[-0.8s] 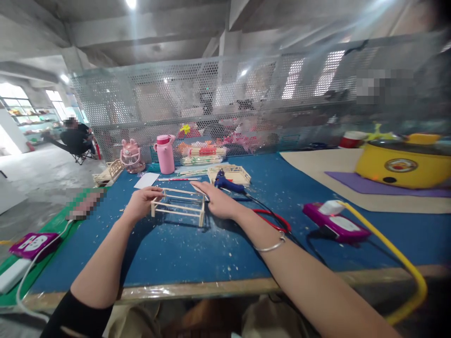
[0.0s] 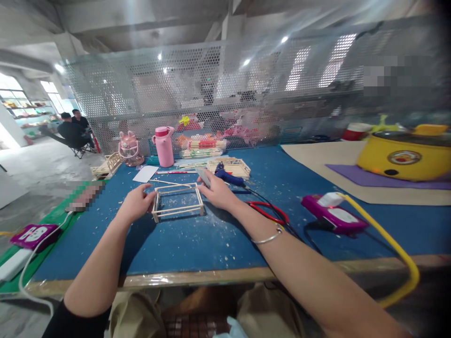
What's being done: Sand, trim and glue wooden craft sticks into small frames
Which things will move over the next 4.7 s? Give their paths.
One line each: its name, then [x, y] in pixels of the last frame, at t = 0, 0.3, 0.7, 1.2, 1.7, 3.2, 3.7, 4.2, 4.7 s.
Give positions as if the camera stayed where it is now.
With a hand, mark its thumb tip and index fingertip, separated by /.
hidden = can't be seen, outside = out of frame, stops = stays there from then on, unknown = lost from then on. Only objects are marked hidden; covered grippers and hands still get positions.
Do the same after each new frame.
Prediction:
rectangular wooden stick frame: [178, 202] [179, 200] [179, 199] [180, 199] [179, 198] [180, 210] [182, 210] [183, 209] [179, 201]
gray sandpaper sheet: [204, 177] [216, 166] [215, 166] [220, 165] [214, 167] [180, 170] [179, 189] [179, 189] [179, 167]
left hand: [154, 190]/[151, 184] [181, 189]/[174, 176] [193, 201]/[185, 191] [203, 189]/[190, 174] [207, 191]/[195, 179] [164, 190]/[165, 195] [164, 190]/[168, 196] [164, 188]/[169, 193] [162, 186]/[163, 191]
right hand: [200, 185]/[195, 174] [209, 172]/[208, 164] [209, 172]/[208, 164] [212, 170]/[211, 163] [209, 172]/[208, 166] [182, 163]/[183, 169] [175, 180]/[178, 184] [176, 181]/[178, 179] [185, 172]/[194, 174]

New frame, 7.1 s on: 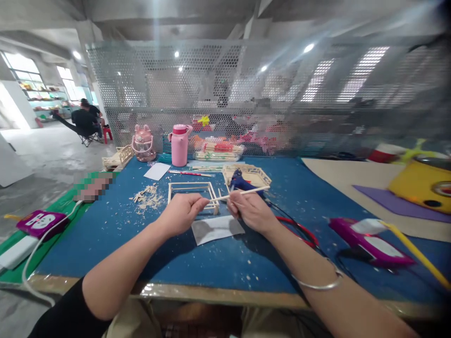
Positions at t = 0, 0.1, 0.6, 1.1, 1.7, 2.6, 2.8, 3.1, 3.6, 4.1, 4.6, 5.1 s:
rectangular wooden stick frame: [192, 195] [192, 195] [192, 195] [192, 195] [192, 195] [198, 184] [198, 188] [201, 191] stops
long wooden stick: [224, 197] [219, 191] [213, 184] [227, 197] [204, 199] [212, 166] [210, 173] [201, 185] [199, 187] stops
left hand: [206, 199]/[198, 213] [203, 194]/[195, 210] [198, 190]/[191, 206] [205, 198]/[196, 214] [197, 201]/[189, 213] [180, 178]/[178, 179] [180, 182]/[177, 184] [180, 183]/[178, 184] [179, 184]/[178, 185] [183, 188]/[180, 191] [182, 189]/[178, 193] [181, 187]/[180, 190]
right hand: [226, 191]/[229, 213] [223, 195]/[233, 217] [233, 190]/[234, 187] [217, 198]/[220, 218] [218, 205]/[211, 192] [224, 180]/[223, 184] [224, 184]/[221, 187] [229, 190]/[221, 189] [230, 191]/[217, 189] [224, 191]/[214, 189] stops

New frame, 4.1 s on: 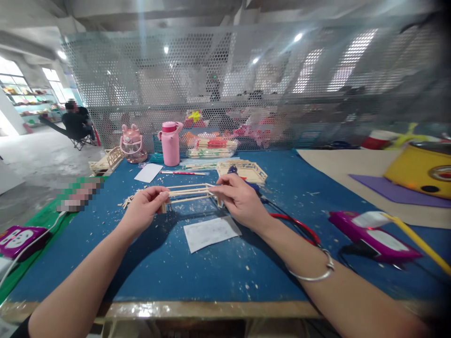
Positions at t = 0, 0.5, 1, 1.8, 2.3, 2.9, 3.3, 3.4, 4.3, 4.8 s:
rectangular wooden stick frame: [190, 195] [191, 196] [192, 195] [189, 191] [181, 191] [177, 188] stops
long wooden stick: [190, 191] [191, 191] [191, 192] [189, 192] [190, 196] [206, 199] [195, 190] [195, 190] [209, 198] [195, 185]
blue-handled cutting pliers: hidden hidden hidden hidden hidden hidden [236, 210] [238, 214] [225, 168] [217, 197]
left hand: [172, 191]/[171, 194] [172, 193]/[169, 196] [170, 190]/[171, 193] [167, 191]/[164, 193] [163, 192]/[155, 187] [202, 200]/[202, 211] [191, 193]/[190, 206] [191, 194]/[191, 206] [201, 197]/[203, 210] [192, 189]/[194, 200]
right hand: [218, 191]/[207, 190] [218, 191]/[211, 190] [217, 190]/[211, 189] [216, 190]/[215, 194] [215, 192]/[211, 197] [226, 187]/[223, 184] [246, 224]/[251, 227] [250, 221]/[252, 226] [230, 212]/[203, 175] [229, 218]/[204, 184]

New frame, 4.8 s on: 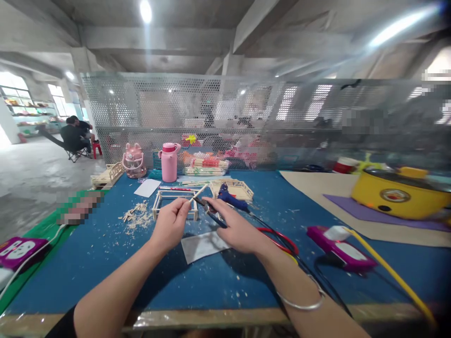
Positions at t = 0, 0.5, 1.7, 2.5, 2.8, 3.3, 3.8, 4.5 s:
long wooden stick: [192, 199] [196, 203] [192, 205] [190, 210] [193, 209] stops
blue-handled cutting pliers: [210, 210] [207, 212] [228, 193] [221, 217] [221, 218] [214, 211] stops
left hand: [189, 203]/[191, 213] [193, 207]/[193, 219] [186, 200]/[182, 203] [190, 214]/[193, 216] [190, 216]/[195, 213] [193, 212]/[198, 213] [197, 211]/[203, 215] [196, 214]/[203, 217]
right hand: [221, 229]/[199, 199] [216, 228]/[200, 204] [215, 207]/[213, 202] [234, 229]/[218, 200] [238, 227]/[221, 205] [222, 229]/[204, 200] [221, 231]/[201, 200] [222, 230]/[199, 203]

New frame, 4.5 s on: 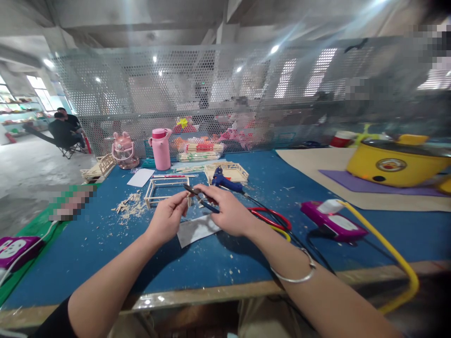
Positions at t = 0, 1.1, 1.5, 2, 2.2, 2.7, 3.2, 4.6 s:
long wooden stick: [187, 194] [186, 194] [181, 188] [192, 202] [188, 198] [181, 185] [176, 181] [176, 187]
blue-handled cutting pliers: [202, 197] [199, 198] [214, 187] [224, 207] [231, 206] [250, 204] stops
left hand: [188, 199]/[196, 202] [188, 198]/[193, 196] [182, 194]/[188, 189] [187, 210]/[197, 202] [187, 206]/[193, 195] [147, 205]/[139, 188] [156, 185]/[154, 189] [160, 188]/[158, 188]
right hand: [215, 213]/[191, 188] [212, 214]/[190, 183] [219, 205]/[207, 183] [220, 223]/[216, 199] [197, 205]/[195, 207] [197, 191]/[195, 197] [201, 180]/[196, 182] [197, 187]/[194, 188]

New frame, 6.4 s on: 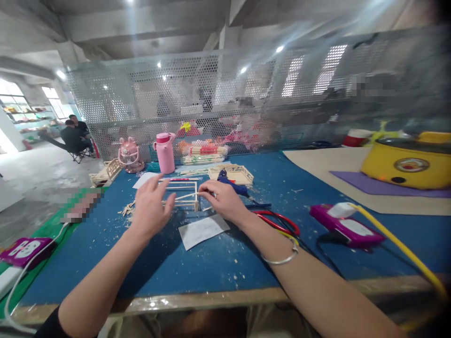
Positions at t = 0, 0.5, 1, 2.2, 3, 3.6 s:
long wooden stick: [185, 196] [192, 202] [190, 202] [195, 198] [186, 194] [188, 196]
blue-handled cutting pliers: [254, 207] [254, 207] [231, 211] [228, 170] [202, 201] [202, 202]
left hand: [173, 195]/[171, 183] [191, 202]/[193, 212] [186, 202]/[190, 209] [195, 198]/[199, 207] [184, 194]/[189, 195] [187, 197]/[191, 202]
right hand: [200, 192]/[199, 196] [216, 190]/[214, 193] [242, 226]/[250, 226] [221, 206]/[201, 177] [214, 215]/[197, 182] [214, 217]/[197, 183]

